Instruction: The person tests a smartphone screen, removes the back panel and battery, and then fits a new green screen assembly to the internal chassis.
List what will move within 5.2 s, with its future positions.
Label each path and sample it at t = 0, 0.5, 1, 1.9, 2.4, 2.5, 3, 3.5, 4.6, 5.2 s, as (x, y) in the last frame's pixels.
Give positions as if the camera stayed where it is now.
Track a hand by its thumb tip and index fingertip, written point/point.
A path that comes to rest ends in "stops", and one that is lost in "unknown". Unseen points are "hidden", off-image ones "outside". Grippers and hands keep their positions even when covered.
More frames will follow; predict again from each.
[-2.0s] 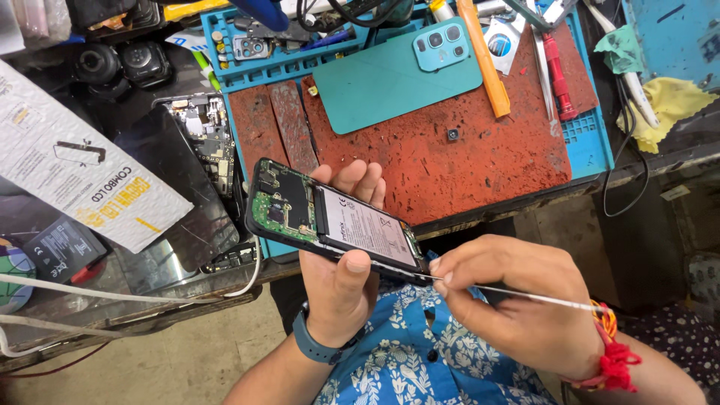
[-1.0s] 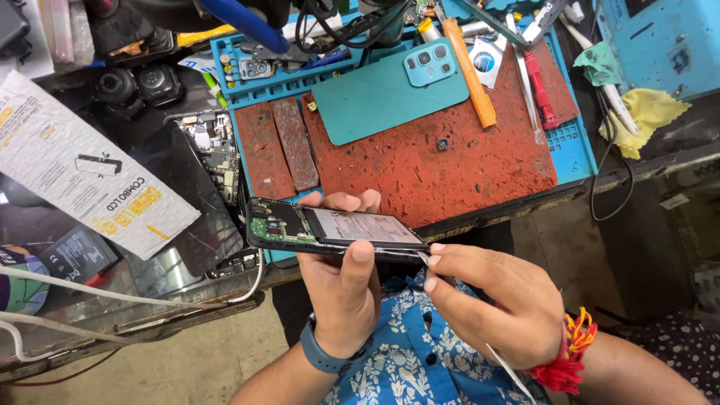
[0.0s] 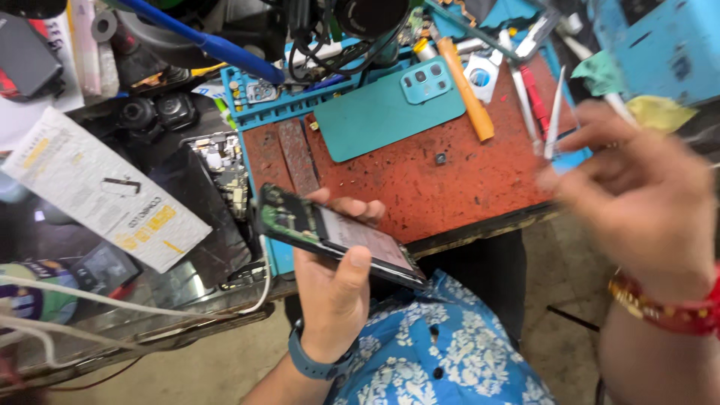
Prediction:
phone battery with white label: (362, 241) (374, 240) (370, 239) (374, 238) (370, 236) (369, 237) (364, 236) (365, 236) (374, 225) (412, 198)
left hand: (359, 250)/(325, 194) (383, 269)/(348, 182) (383, 271)/(350, 180) (390, 271)/(349, 180) (392, 272)/(348, 181) (392, 272)/(347, 179) (390, 271)/(345, 180) (389, 271)/(345, 179) (377, 267)/(344, 179) (350, 265)/(338, 176)
right hand: (549, 182)/(573, 120) (425, 300)/(391, 213) (424, 297)/(384, 220) (423, 295)/(387, 194) (416, 297)/(379, 192) (417, 299)/(376, 193) (418, 298)/(372, 201) (419, 295)/(373, 202) (428, 284)/(384, 185) (442, 222)/(424, 186)

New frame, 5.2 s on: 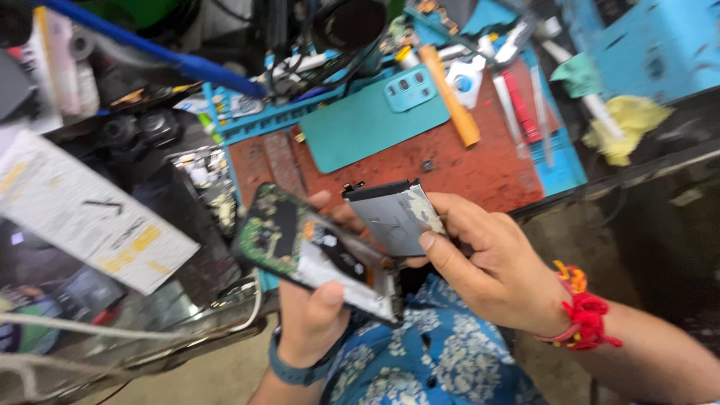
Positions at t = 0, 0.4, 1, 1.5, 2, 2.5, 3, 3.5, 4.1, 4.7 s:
black phone chassis with green circuit board: (321, 254) (311, 252) (313, 265) (385, 313) (398, 314) (404, 314) (403, 315) (360, 283) (363, 281) (355, 277)
phone battery with white label: (396, 218) (538, 118) (482, 130) (474, 136) stops
left hand: (337, 288)/(323, 198) (301, 269)/(317, 188) (283, 275)/(337, 195) (365, 340)/(428, 256) (384, 332)/(439, 275) (386, 332)/(442, 285) (386, 328)/(444, 283) (326, 286)/(387, 216) (340, 288)/(389, 216) (331, 284)/(379, 217)
right hand: (427, 239)/(408, 204) (550, 138)/(550, 100) (477, 171)/(487, 138) (410, 280)/(409, 264) (420, 281)/(425, 267) (422, 284)/(430, 268) (425, 285)/(437, 269) (437, 326)/(426, 310) (457, 348)/(426, 318) (443, 342)/(418, 313)

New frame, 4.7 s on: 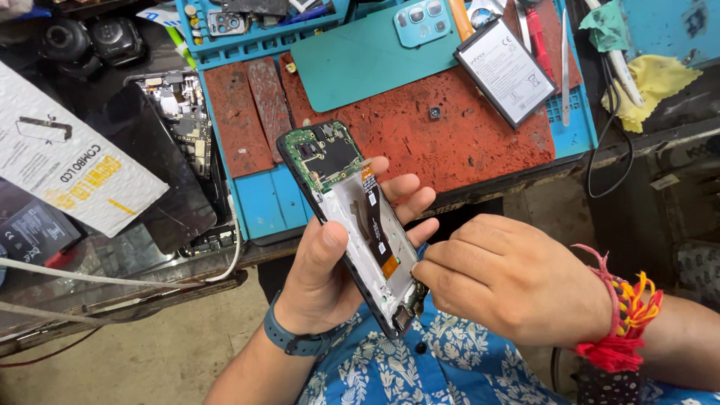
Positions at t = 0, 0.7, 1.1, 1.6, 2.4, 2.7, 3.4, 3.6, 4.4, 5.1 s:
black phone chassis with green circuit board: (354, 225) (361, 232) (357, 228) (353, 228) (346, 225) (375, 209) (380, 209) (382, 206) (376, 210) (372, 229)
green screen assembly with orange flex cable: hidden hidden hidden hidden hidden hidden (350, 245) (354, 245) (357, 260) (356, 288)
left hand: (330, 229)/(384, 161) (341, 237)/(393, 162) (339, 237)/(386, 160) (337, 236)/(380, 162) (341, 244)/(369, 152) (403, 272)/(366, 136) (386, 294)/(363, 136) (393, 296)/(365, 137) (391, 304)/(378, 154) (378, 314)/(345, 145)
right hand: (442, 302)/(419, 269) (463, 302)/(429, 272) (459, 302)/(425, 268) (451, 297)/(419, 262) (440, 300)/(436, 240) (423, 319)/(415, 194) (436, 304)/(457, 187) (439, 301)/(465, 182) (448, 316)/(480, 165) (448, 324)/(475, 183)

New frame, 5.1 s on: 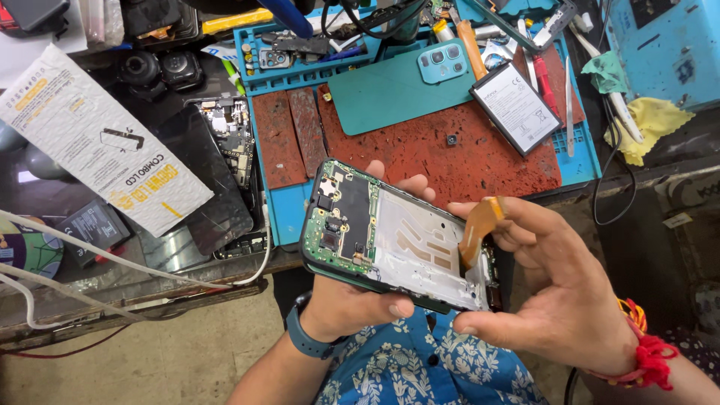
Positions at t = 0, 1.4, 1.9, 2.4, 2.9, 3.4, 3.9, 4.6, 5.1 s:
black phone chassis with green circuit board: (399, 239) (401, 228) (371, 238) (375, 240) (378, 234) (387, 237) (428, 216) (673, 141) (569, 79)
green screen assembly with orange flex cable: (385, 289) (385, 266) (356, 289) (355, 289) (355, 281) (368, 291) (379, 270) (369, 243) (360, 255)
clear protective film with red pull tab: hidden hidden hidden hidden hidden hidden hidden (310, 204) (334, 174)
left hand: (407, 307)/(376, 167) (418, 291)/(377, 165) (384, 297)/(359, 171) (390, 299)/(365, 171) (393, 300)/(369, 171) (401, 300)/(373, 171) (408, 302)/(402, 201) (376, 278)/(377, 171) (307, 229)/(374, 192)
right hand: (465, 329)/(490, 202) (463, 310)/(480, 225) (457, 324)/(476, 226) (461, 327)/(466, 236) (486, 337)/(462, 238) (466, 320)/(493, 206) (518, 314)/(544, 182) (665, 319)/(625, 184) (583, 156)/(639, 127)

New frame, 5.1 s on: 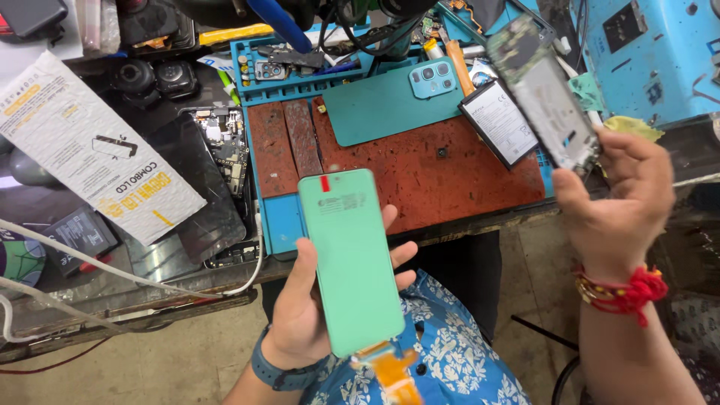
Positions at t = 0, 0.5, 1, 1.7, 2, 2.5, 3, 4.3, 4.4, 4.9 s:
black phone chassis with green circuit board: (542, 96) (506, 102) stops
green screen assembly with orange flex cable: (351, 262) (318, 273) (379, 301) (376, 334) (376, 335) (376, 329) (416, 303) (352, 279) (361, 270) (432, 213)
clear protective film with red pull tab: (325, 183) (333, 196) (425, 241) (428, 277) (435, 287) (490, 273) hidden hidden hidden hidden
left hand: (300, 237)/(364, 202) (302, 238)/(346, 235) (391, 288)/(417, 284) (391, 317)/(423, 309) (390, 315)/(422, 306) (381, 304)/(416, 296) (401, 275)/(434, 259) (297, 288)/(283, 249) (312, 284)/(295, 240) (300, 254)/(292, 218)
right hand: (558, 166)/(606, 139) (509, 165)/(554, 136) (446, 258)/(445, 228) (439, 290)/(435, 275) (443, 297)/(443, 280) (490, 274)/(497, 267) (478, 274)/(464, 253) (437, 303)/(423, 264) (435, 294)/(424, 249) (485, 208)/(471, 179)

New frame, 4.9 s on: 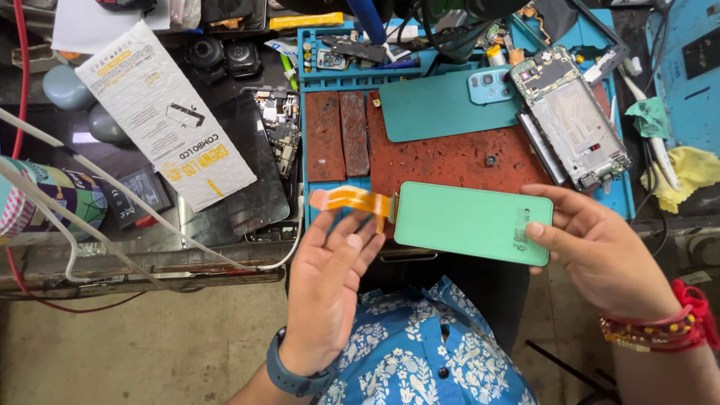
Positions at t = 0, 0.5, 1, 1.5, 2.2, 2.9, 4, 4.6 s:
left hand: (351, 239)/(345, 204) (326, 240)/(252, 196) (396, 248)/(400, 224) (397, 248)/(389, 222) (394, 245)/(389, 220) (393, 243)/(385, 219) stops
right hand: (535, 226)/(522, 195) (541, 213)/(549, 177) (527, 210)/(543, 188) (459, 234)/(456, 217) (405, 213)/(399, 200) (402, 222)/(392, 204) (408, 212)/(389, 198) (400, 216)/(379, 203)

